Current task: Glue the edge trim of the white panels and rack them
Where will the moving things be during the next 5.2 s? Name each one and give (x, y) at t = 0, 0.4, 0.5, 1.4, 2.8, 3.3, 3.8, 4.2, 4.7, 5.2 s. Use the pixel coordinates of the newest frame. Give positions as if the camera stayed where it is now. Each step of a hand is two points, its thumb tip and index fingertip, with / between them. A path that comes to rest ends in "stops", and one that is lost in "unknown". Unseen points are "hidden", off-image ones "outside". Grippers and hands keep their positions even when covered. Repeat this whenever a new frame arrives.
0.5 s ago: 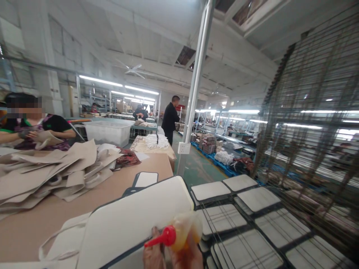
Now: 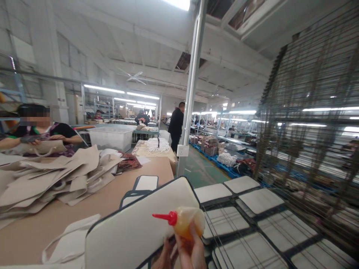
white panel with dark trim: (143, 226) (160, 229) (160, 231) (148, 256) (155, 257) (153, 260) (151, 262) (154, 258) (154, 259) (155, 257)
glue bottle with red nozzle: (187, 222) (193, 221) (194, 223) (278, 241) (264, 244) (253, 241) (240, 242) (240, 238) (233, 247) (229, 254)
right hand: (190, 224)/(191, 221) (200, 219)/(195, 218) (201, 223)/(198, 221) (282, 238)/(287, 228) (267, 243)/(275, 234) (254, 240)/(262, 231) (241, 243)/(248, 234) (240, 239)/(247, 233) (232, 247)/(240, 237) (227, 255)/(238, 245)

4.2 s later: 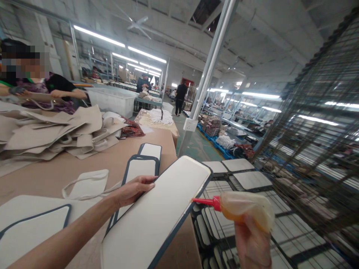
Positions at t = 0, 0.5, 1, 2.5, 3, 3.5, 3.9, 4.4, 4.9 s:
white panel with dark trim: (161, 210) (161, 210) (162, 209) (165, 193) (164, 190) (162, 191) (165, 195) (176, 197) (179, 199)
glue bottle with red nozzle: (244, 208) (236, 214) (231, 217) (234, 217) (230, 222) (240, 211) (290, 192) (289, 201) (289, 204)
left hand: (158, 187)/(166, 181) (159, 187)/(165, 182) (160, 183)/(165, 178) (161, 175)/(163, 170) (159, 174)/(161, 170) (160, 170)/(162, 167) (155, 180)/(161, 172) (154, 189)/(161, 178) (159, 189)/(166, 180)
right hand: (246, 209)/(251, 205) (236, 214)/(242, 207) (231, 219)/(239, 212) (231, 222)/(239, 210) (230, 226)/(236, 219) (247, 205)/(240, 200) (292, 189)/(298, 183) (292, 201)/(296, 197) (298, 204)/(302, 194)

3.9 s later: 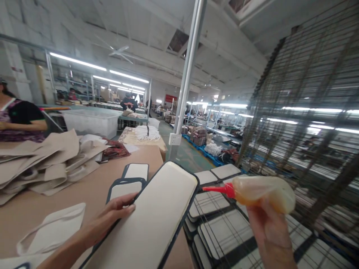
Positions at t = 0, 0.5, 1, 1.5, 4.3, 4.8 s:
white panel with dark trim: (151, 220) (162, 221) (165, 222) (165, 224) hidden hidden
glue bottle with red nozzle: (260, 193) (261, 201) (262, 204) (273, 208) hidden hidden
left hand: (138, 206)/(146, 195) (136, 216)/(145, 201) (142, 216)/(150, 203) (144, 217)/(151, 203) unknown
right hand: (259, 190)/(265, 182) (262, 200)/(266, 196) (267, 203)/(271, 192) (273, 210)/(278, 204) unknown

